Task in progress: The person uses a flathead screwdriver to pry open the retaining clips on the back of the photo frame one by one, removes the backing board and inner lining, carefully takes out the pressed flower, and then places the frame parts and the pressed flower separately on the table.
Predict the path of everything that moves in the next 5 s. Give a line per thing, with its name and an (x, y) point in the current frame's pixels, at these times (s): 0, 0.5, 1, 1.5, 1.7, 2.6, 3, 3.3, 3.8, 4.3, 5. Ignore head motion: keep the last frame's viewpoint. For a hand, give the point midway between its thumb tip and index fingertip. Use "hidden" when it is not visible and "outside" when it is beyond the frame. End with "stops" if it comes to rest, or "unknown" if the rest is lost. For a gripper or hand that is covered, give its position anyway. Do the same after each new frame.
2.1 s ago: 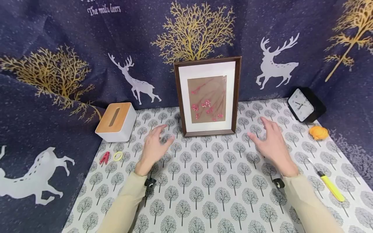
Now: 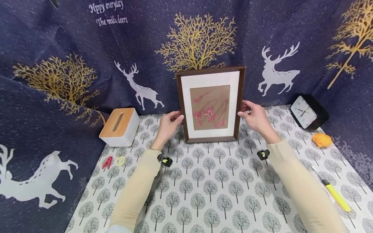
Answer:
brown wooden photo frame: (211, 107) (212, 111) (214, 117) (218, 128) (222, 135) (218, 155) (217, 159) (216, 160) (215, 162) stops
left hand: (181, 114) (178, 112) (178, 117) (180, 128) (181, 134) (182, 151) (183, 157) (183, 159) (186, 164) stops
right hand: (240, 107) (247, 104) (250, 108) (252, 121) (255, 128) (250, 153) (247, 161) (246, 163) (245, 166) (243, 170) (247, 169)

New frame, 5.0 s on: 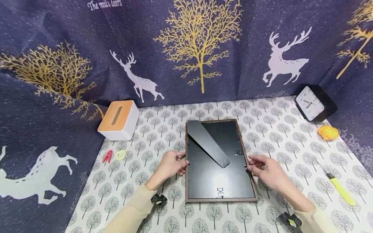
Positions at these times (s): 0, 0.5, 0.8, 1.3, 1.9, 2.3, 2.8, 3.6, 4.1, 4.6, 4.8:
yellow-handled flathead screwdriver: (336, 183) (336, 183) (336, 183) (336, 177) (238, 160) (213, 161) (208, 162) (205, 161) stops
right hand: (250, 164) (306, 164) unknown

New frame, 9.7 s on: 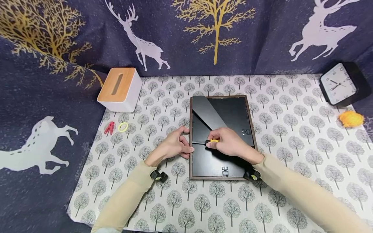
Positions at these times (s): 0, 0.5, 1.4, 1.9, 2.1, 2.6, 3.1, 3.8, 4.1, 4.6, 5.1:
yellow-handled flathead screwdriver: (213, 142) (215, 121) (213, 121) (213, 121) (213, 121) (213, 121) (201, 123) (214, 122) stops
right hand: (208, 146) (209, 125) (208, 122) (208, 122) (208, 123) (207, 123) (197, 124) (209, 124) stops

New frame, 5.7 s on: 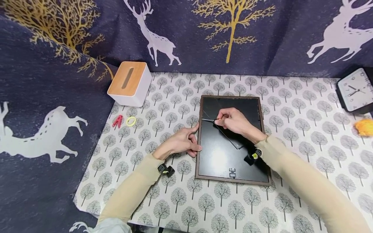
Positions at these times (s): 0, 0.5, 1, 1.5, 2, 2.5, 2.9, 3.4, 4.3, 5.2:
brown wooden photo frame: (232, 138) (232, 138) (233, 138) (234, 140) (234, 147) (236, 148) (236, 147) (238, 149) (244, 151) (243, 150)
yellow-handled flathead screwdriver: (222, 122) (232, 122) (246, 124) (252, 125) (250, 127) (244, 127) (241, 128) (236, 128) (222, 136) (220, 136)
left hand: (199, 136) (200, 132) (201, 122) (199, 124) (194, 132) (191, 132) (188, 120) (189, 127) (196, 136) (195, 137)
right hand: (216, 123) (227, 124) (240, 126) (245, 126) (244, 127) (238, 129) (234, 130) (230, 131) (217, 137) (217, 136)

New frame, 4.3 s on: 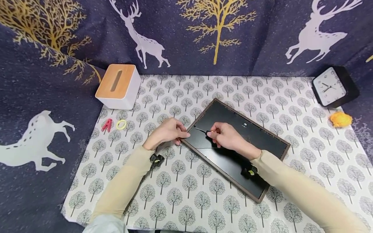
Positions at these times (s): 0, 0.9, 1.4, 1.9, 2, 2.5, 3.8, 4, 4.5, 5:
yellow-handled flathead screwdriver: (213, 135) (211, 134) (211, 134) (211, 134) (211, 134) (211, 134) (216, 131) (221, 128) (225, 130) (230, 128)
left hand: (187, 136) (186, 136) (187, 137) (186, 137) (186, 137) (186, 137) (190, 130) (189, 132) (188, 146) (195, 125)
right hand: (209, 136) (208, 134) (208, 134) (207, 133) (207, 133) (208, 134) (211, 131) (216, 128) (220, 130) (225, 128)

